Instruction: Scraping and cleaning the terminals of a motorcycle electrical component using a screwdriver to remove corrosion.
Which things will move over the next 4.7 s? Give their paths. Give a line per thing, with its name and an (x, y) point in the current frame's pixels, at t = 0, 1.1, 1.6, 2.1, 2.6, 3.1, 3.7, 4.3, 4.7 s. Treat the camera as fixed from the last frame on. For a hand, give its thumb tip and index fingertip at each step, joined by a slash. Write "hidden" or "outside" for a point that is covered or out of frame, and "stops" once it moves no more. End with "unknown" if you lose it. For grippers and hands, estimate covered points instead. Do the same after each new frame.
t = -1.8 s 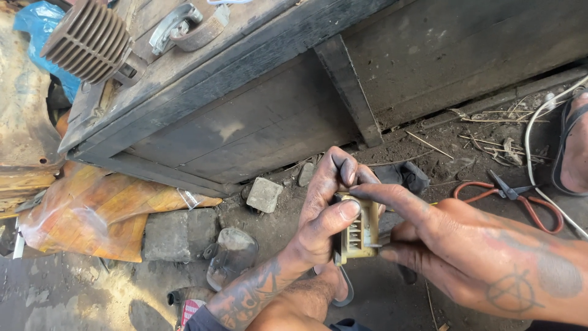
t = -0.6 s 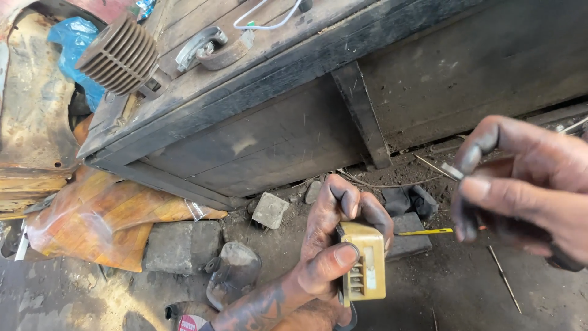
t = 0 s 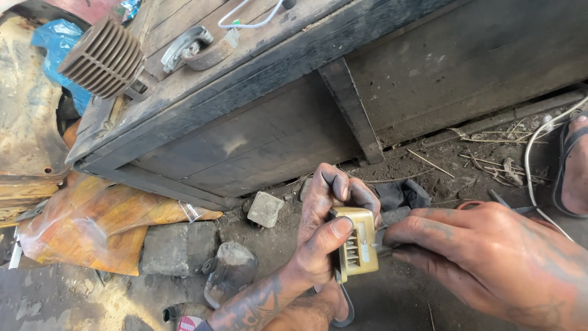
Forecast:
dark-handled flat screwdriver: (395, 244) (459, 233) (462, 239) (466, 235) (462, 242) (465, 238) (467, 242) stops
right hand: (415, 262)/(396, 241) (420, 267)/(391, 230) (414, 277)/(383, 241) (415, 277)/(384, 241) (411, 279)/(384, 246) (418, 284)/(385, 246) (410, 273)/(383, 246) (410, 280)/(390, 259) (411, 280)/(389, 260)

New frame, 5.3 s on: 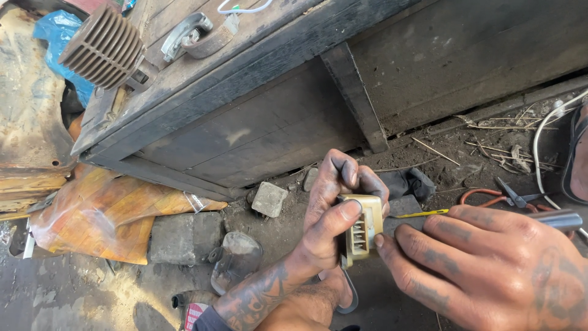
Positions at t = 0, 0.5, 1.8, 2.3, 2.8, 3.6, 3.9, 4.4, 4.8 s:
beige electrical component with terminal socket: (363, 227) (367, 228) (365, 232) (366, 232) (367, 232) (368, 241) (364, 243) (344, 225) (336, 219)
dark-handled flat screwdriver: (480, 230) (491, 228) (491, 233) (492, 232) (486, 238) (496, 215) (538, 123) (518, 228) (507, 229)
left hand: (352, 207)/(347, 185) (354, 206)/(351, 185) (353, 209)/(349, 185) (355, 210)/(351, 186) (354, 210)/(350, 186) (357, 223)/(351, 192) (351, 231)/(346, 196) (331, 208)/(326, 181) (322, 202)/(318, 177)
right hand: (414, 269)/(391, 251) (421, 269)/(396, 250) (421, 275)/(397, 252) (423, 273)/(396, 249) (422, 275)/(393, 245) (438, 231)/(431, 226) (491, 147)/(486, 120) (430, 288)/(360, 244) (412, 296)/(377, 267)

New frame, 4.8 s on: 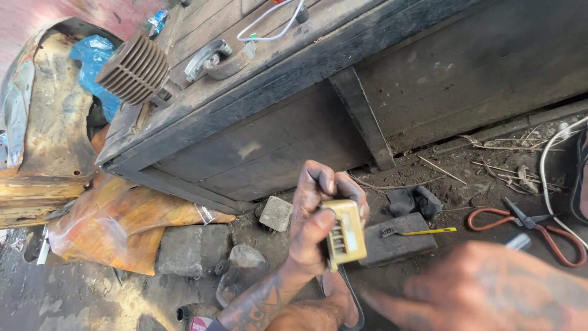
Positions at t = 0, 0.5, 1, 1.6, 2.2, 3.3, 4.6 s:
beige electrical component with terminal socket: (345, 232) (361, 230) (419, 229) (398, 211) (433, 222) (375, 202) (378, 209)
dark-handled flat screwdriver: (514, 246) (414, 218) (481, 195) (513, 194) (551, 175) (462, 243) (462, 251)
left hand: (331, 215)/(328, 192) (356, 244)/(319, 215) (429, 274)/(408, 206) (420, 241)/(387, 190) (454, 255)/(426, 201) (408, 225)/(358, 181) (408, 234)/(360, 189)
right hand: (420, 313)/(385, 283) (401, 226)/(395, 232) (430, 197)/(415, 200) (490, 148)/(475, 143) (571, 144)/(553, 116) (512, 278)/(472, 232) (514, 287)/(469, 242)

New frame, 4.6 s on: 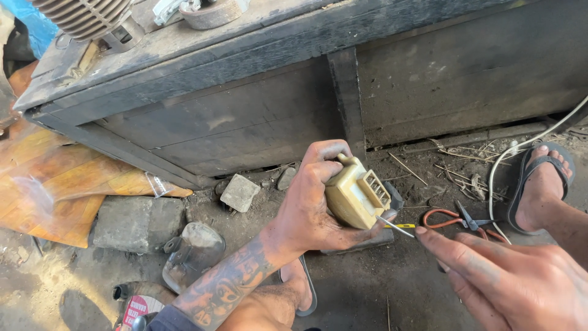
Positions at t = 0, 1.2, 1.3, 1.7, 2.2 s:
dark-handled flat screwdriver: (423, 242) (421, 240) (421, 239) (414, 236) (400, 224)
right hand: (462, 277)/(432, 235) (480, 273)/(434, 239) (480, 273)/(433, 240) (463, 271)/(424, 236) (445, 271)/(407, 221)

